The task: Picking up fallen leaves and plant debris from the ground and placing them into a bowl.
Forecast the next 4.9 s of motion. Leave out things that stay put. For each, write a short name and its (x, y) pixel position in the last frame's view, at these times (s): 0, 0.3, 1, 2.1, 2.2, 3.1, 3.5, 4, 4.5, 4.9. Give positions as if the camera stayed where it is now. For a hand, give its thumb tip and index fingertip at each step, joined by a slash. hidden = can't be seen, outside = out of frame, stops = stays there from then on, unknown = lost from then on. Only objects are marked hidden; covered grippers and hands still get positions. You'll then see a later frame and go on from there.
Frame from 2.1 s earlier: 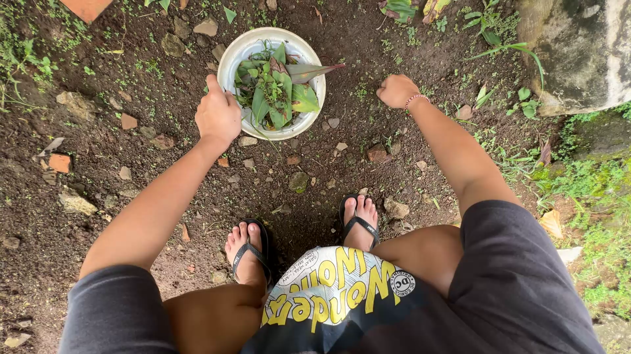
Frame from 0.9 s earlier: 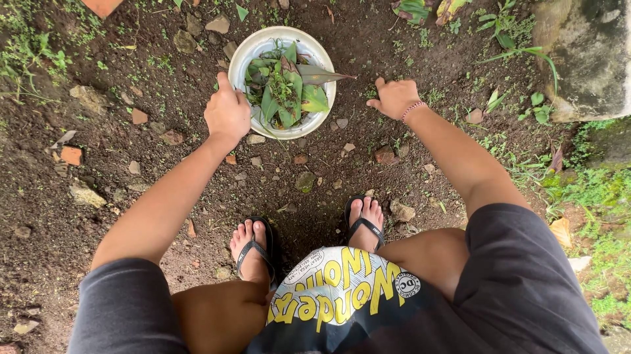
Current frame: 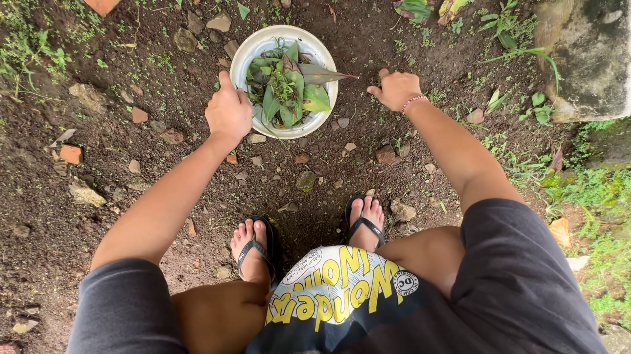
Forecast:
left hand: (241, 92)/(226, 75) (239, 92)/(227, 76) (237, 93)/(234, 87) (242, 93)/(228, 76) (242, 94)/(229, 76) (234, 94)/(234, 87) stops
right hand: (370, 89)/(385, 84) (376, 86)/(379, 86) (302, 72)/(323, 77) (367, 91)/(371, 96) (362, 99)/(372, 100) (292, 90)/(321, 93) (373, 76)/(381, 67) (361, 67)/(371, 61) (370, 60)/(369, 68) (347, 62)/(364, 62)

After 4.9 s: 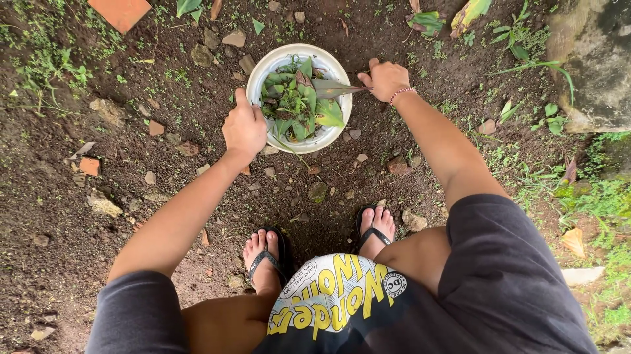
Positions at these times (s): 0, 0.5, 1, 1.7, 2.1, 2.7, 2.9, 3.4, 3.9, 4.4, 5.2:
white plastic bowl: (299, 98) (300, 98) (297, 98) (295, 96) (295, 97) (299, 94) (309, 92) (312, 96) stops
left hand: (252, 107)/(248, 100) (252, 108)/(250, 100) (251, 107)/(247, 101) (253, 107)/(241, 92) (249, 107)/(246, 100) (254, 102)/(248, 96) (266, 100)/(261, 98) stops
right hand: (358, 73)/(375, 73) (380, 17)/(375, 32) (378, 33)/(373, 38) (391, 110)/(395, 113) (360, 50)/(363, 65) (455, 65)/(451, 58) (432, 90)/(441, 76) (417, 72)/(420, 70) (412, 87)/(419, 91) (418, 87)/(424, 89) (351, 59)/(364, 72)

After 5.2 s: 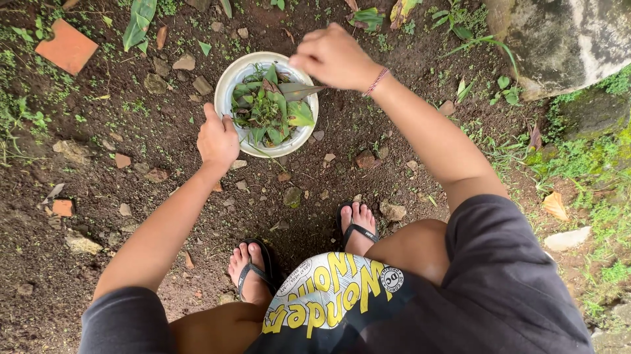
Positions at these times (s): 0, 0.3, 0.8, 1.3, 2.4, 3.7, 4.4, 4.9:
white plastic bowl: (266, 105) (267, 105) (267, 106) (268, 106) (268, 106) (270, 107) (240, 110) (240, 114)
yellow-green leaf with brown patches: (403, 12) (403, 12) (403, 12) (403, 12) outside (270, 108) (240, 109) (238, 112)
left hand: (223, 118)/(220, 114) (224, 118)/(220, 113) (225, 118)/(220, 117) (226, 117)/(221, 116) (226, 117)/(223, 115) (226, 117)/(220, 118) (192, 121)/(190, 117) (196, 124)/(193, 119)
right hand: (287, 63)/(305, 73) (375, 48)/(366, 46) (354, 59)/(364, 49) (383, 28)/(379, 36) (380, 26)/(378, 35) (316, 32)/(312, 23) (275, 13)/outside (282, 3)/(289, 4)

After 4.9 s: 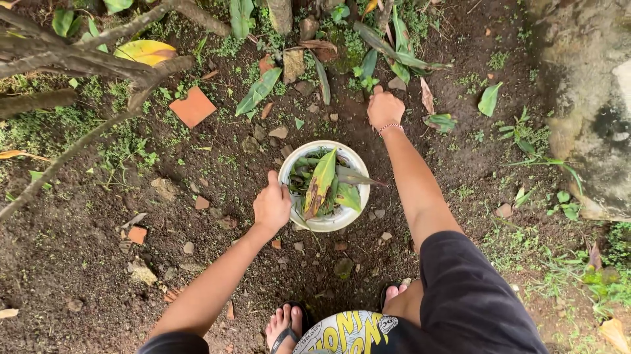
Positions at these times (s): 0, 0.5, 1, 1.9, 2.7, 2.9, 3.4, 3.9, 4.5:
white plastic bowl: (324, 186) (325, 184) (325, 183) (369, 209) (383, 184) (376, 186) (381, 181) (382, 181) (379, 178)
yellow-green leaf with brown patches: (320, 183) (322, 183) (322, 185) (359, 210) (378, 187) (370, 186) (374, 181) stops
left hand: (286, 188)/(282, 183) (286, 187)/(283, 180) (287, 188)/(280, 175) (320, 192)/(318, 197) (318, 130)/(318, 124) (314, 125)/(315, 122) (314, 120)/(313, 121) (280, 135)/(279, 138) (273, 151)/(275, 152)
right hand: (371, 97)/(376, 98) (363, 104)/(366, 109) (337, 205)/(326, 200) (397, 205)/(400, 193) (415, 200)/(418, 193) (406, 204)/(407, 198) (413, 198)/(407, 196) (413, 199)/(408, 196) (412, 195)/(416, 192)

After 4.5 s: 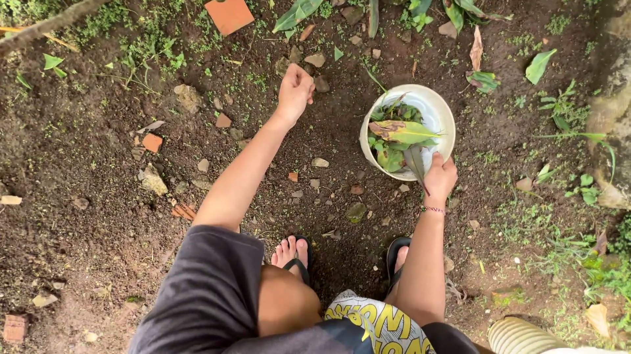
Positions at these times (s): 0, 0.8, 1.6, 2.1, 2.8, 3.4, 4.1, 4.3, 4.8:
white plastic bowl: (407, 132) (378, 129) (391, 129) stops
yellow-green leaf with brown patches: (403, 132) (388, 132) (385, 143) (387, 144) (386, 143) (372, 152) stops
long green leaf: (298, 13) (298, 13) (298, 13) (298, 13) (352, 8) (389, 139) stops
left hand: (307, 79)/(309, 81) (368, 148)/(381, 125) (287, 69)/(285, 65) (290, 35)/(293, 26) (329, 34)/(335, 29) (320, 51)/(322, 45) (320, 45)/(323, 38) (316, 49)/(323, 42) (317, 36)/(320, 31)
right hand: (440, 154)/(443, 153) (407, 149)/(408, 150) (420, 155)/(425, 145) (422, 153)/(429, 142) (421, 151)/(428, 140) (425, 147)/(433, 143) (423, 143)/(440, 135) stops

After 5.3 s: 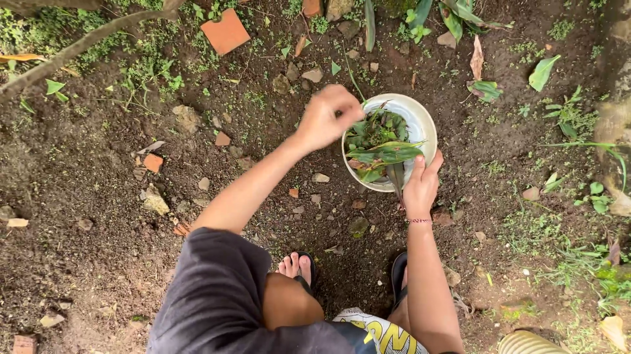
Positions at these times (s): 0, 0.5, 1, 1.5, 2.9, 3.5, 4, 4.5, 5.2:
small brown dry leaf: (301, 45) (301, 45) hidden hidden (376, 146) stops
left hand: (361, 112)/(361, 113) (291, 54)/(282, 40) (287, 46)/(291, 42) (325, 68)/(327, 61) (243, 64)/(242, 69) (229, 78)/(232, 80) (215, 84)/(221, 85) (239, 105)/(243, 91) (262, 103)/(259, 99)

